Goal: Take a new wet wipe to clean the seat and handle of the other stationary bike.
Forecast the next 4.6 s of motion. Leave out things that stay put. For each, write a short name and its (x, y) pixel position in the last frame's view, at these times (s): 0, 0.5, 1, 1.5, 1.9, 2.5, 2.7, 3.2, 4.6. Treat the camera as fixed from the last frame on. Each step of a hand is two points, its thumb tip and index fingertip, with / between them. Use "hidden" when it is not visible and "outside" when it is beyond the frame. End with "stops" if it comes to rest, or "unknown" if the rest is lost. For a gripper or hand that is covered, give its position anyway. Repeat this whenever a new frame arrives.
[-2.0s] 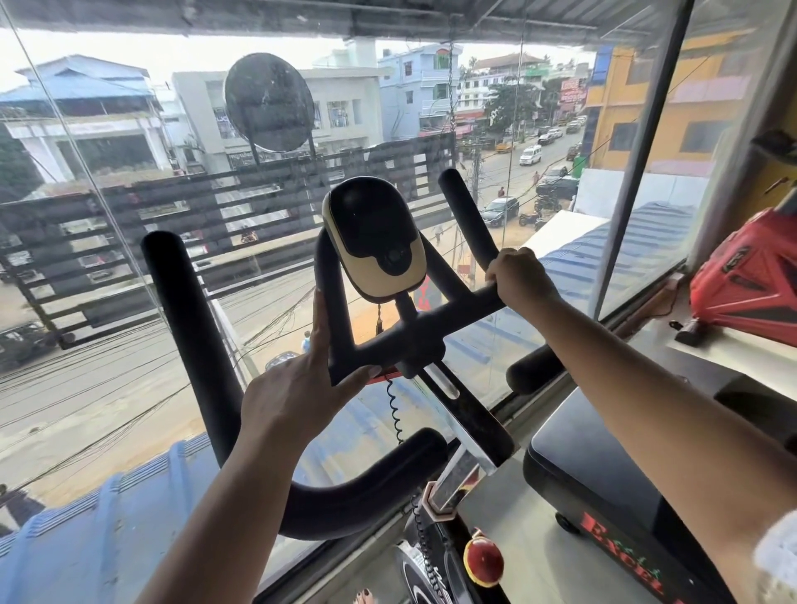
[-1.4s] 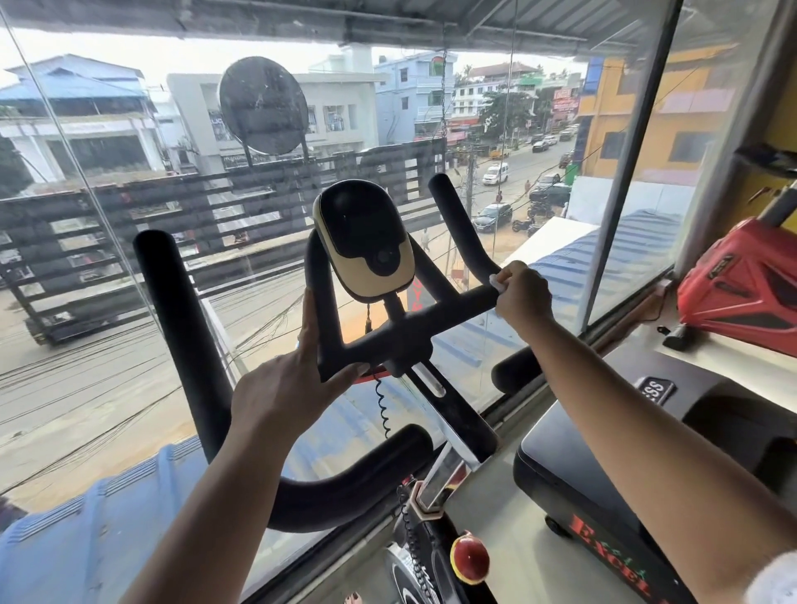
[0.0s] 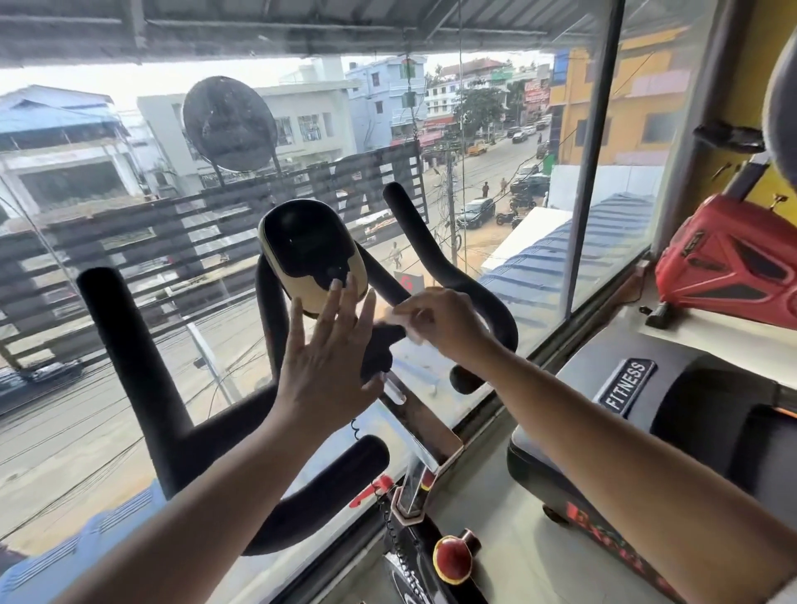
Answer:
white wet wipe: (401, 323) (459, 294) (470, 346) (442, 372) (445, 376) (446, 373) (487, 358) (500, 353) (486, 282)
left hand: (386, 368)/(367, 289) (423, 326)/(431, 274) (421, 324)/(428, 282) (419, 323)/(427, 282) (421, 322)/(428, 282) stops
right hand: (422, 304)/(408, 298) (470, 293)/(459, 291) (484, 338)/(464, 345) (461, 367)/(438, 364) (449, 383)/(443, 362) (450, 388)/(448, 355) (476, 394)/(492, 353) (494, 348)/(496, 344) (485, 271)/(466, 290)

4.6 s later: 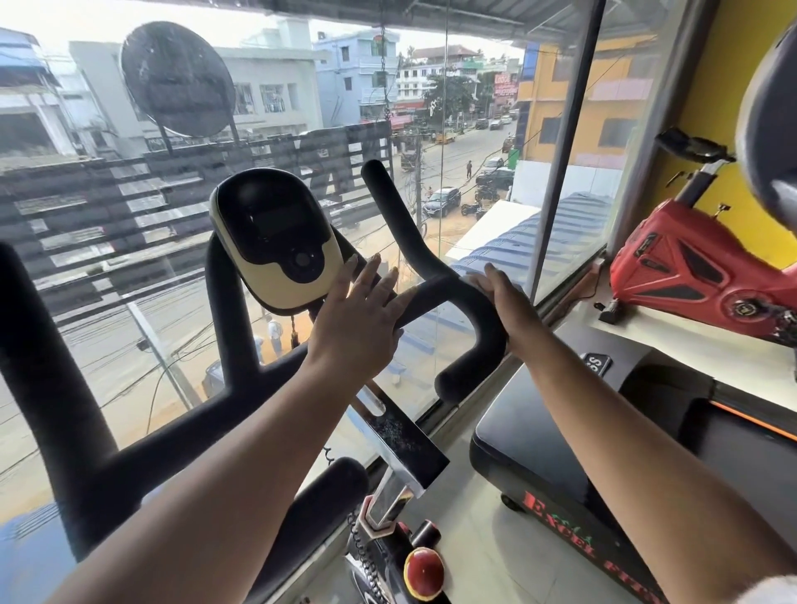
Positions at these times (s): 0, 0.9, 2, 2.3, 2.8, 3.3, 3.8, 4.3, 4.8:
white wet wipe: (473, 279) (452, 276) (452, 389) (466, 344) (484, 287) (466, 298) (415, 258) (432, 249) (394, 190)
left hand: (408, 319)/(416, 272) (407, 318)/(415, 272) (406, 318)/(414, 274) (406, 320)/(413, 277) (420, 315)/(431, 269) (410, 320)/(433, 268) (409, 317)/(430, 268) (414, 304)/(414, 252) (421, 293)/(378, 229)
right hand: (473, 266)/(450, 286) (458, 294)/(445, 286) (461, 402)/(454, 378) (463, 402)/(442, 383) (502, 289)/(483, 276) (463, 300)/(464, 282) (419, 258)/(416, 254) (426, 244)/(428, 250) (392, 190)/(391, 199)

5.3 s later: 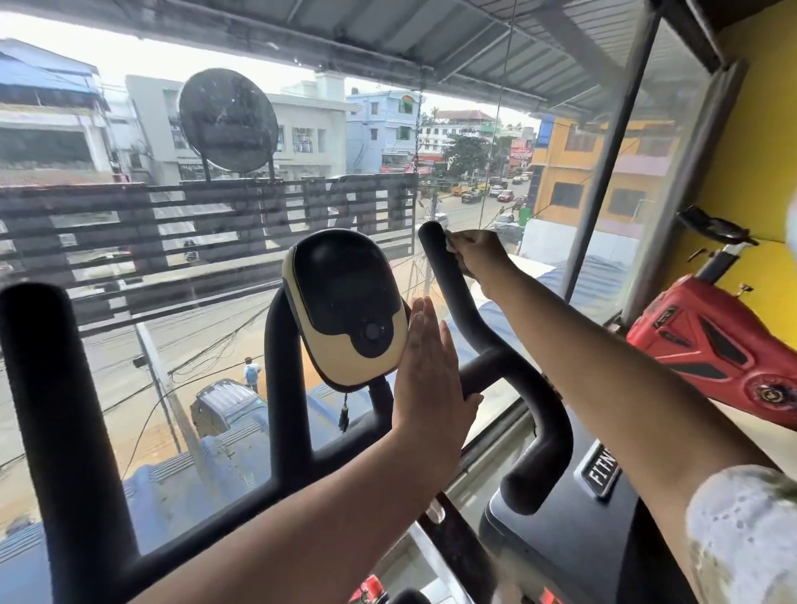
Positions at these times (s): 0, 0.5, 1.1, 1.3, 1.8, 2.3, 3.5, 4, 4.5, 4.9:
white wet wipe: (451, 242) (434, 233) (413, 223) (417, 217) hidden hidden (466, 333) (486, 335) (462, 314) (421, 229)
right hand: (446, 234)/(445, 249) (443, 220)/(433, 234) (416, 223)/(411, 226) (418, 222)/(419, 224) (424, 258)/(418, 252) (437, 274)/(430, 274) (496, 338)/(472, 349) (497, 344)/(480, 325) (466, 313)/(462, 309) (431, 226)/(432, 226)

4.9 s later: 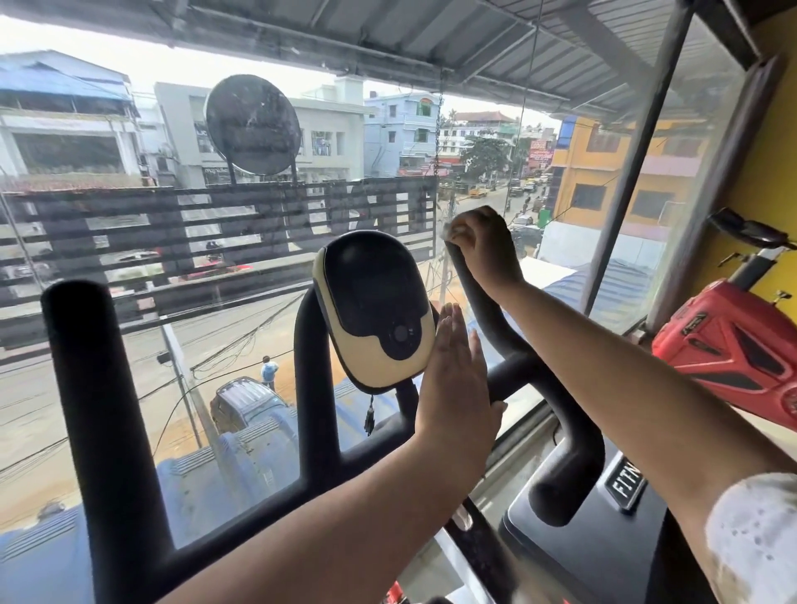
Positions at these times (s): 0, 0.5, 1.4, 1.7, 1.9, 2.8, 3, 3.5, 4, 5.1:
white wet wipe: (446, 232) (448, 227) (445, 224) (455, 278) (479, 321) hidden hidden (492, 313) (508, 362) (367, 432)
left hand: (509, 381)/(485, 308) (506, 377)/(481, 307) (506, 373)/(477, 303) (505, 372)/(473, 299) (509, 376)/(475, 303) (510, 375)/(476, 300) (509, 376)/(476, 302) (508, 377)/(475, 302) (500, 392)/(480, 324) (236, 460)/(162, 372)
right hand: (456, 228)/(457, 228) (456, 239)/(453, 222) (457, 239)/(444, 231) (470, 302)/(458, 294) (498, 339)/(485, 339) (494, 365)/(474, 363) (520, 349)/(503, 349) (515, 335)/(489, 323) (530, 369)/(506, 351) (391, 456)/(368, 430)

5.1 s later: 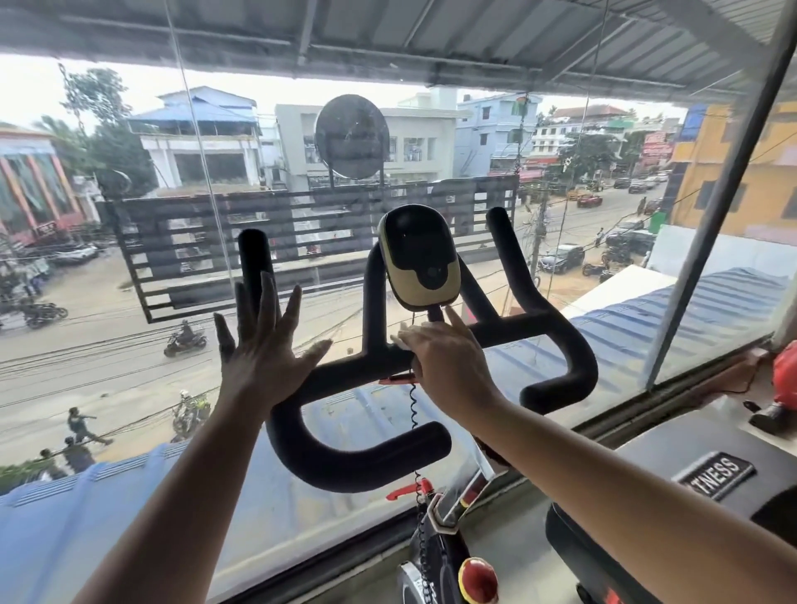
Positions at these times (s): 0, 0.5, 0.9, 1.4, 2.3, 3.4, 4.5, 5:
white wet wipe: (402, 334) (375, 329) (368, 291) (328, 361) (330, 358) (364, 262) (341, 367) (289, 361)
left hand: (324, 336)/(289, 280) (301, 308)/(245, 253) (295, 309)/(242, 253) (283, 311)/(243, 255) (280, 308)/(245, 255) (282, 307)/(244, 254) (318, 378)/(252, 326) (318, 422)/(266, 379)
right hand: (416, 350)/(403, 333) (382, 342)/(370, 321) (379, 309)/(366, 297) (357, 380)/(326, 363) (346, 339)/(341, 353) (381, 304)/(381, 279) (354, 354)/(345, 345) (301, 354)/(284, 352)

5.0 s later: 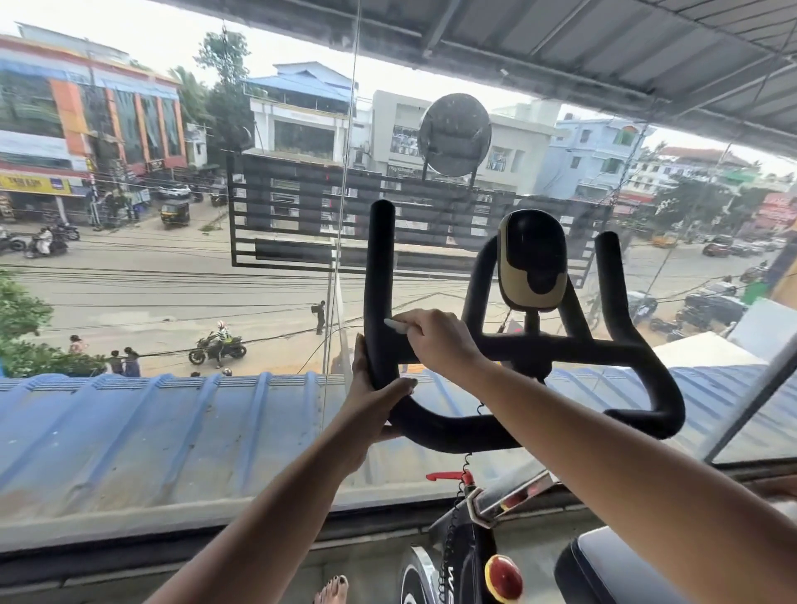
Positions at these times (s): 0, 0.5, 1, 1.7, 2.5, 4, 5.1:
white wet wipe: (396, 325) (411, 272) (416, 316) (380, 309) (389, 295) (365, 200) (361, 244)
left hand: (413, 384)/(372, 335) (409, 380)/(365, 334) (408, 385)/(363, 331) (412, 380)/(364, 330) (405, 383)/(376, 329) (408, 353)/(365, 314) (409, 351)/(363, 315)
right hand: (409, 322)/(392, 317) (410, 280)/(406, 276) (410, 307)/(413, 309) (373, 316)/(377, 319) (390, 285)/(392, 286) (369, 199)/(367, 200) (354, 278)/(361, 282)

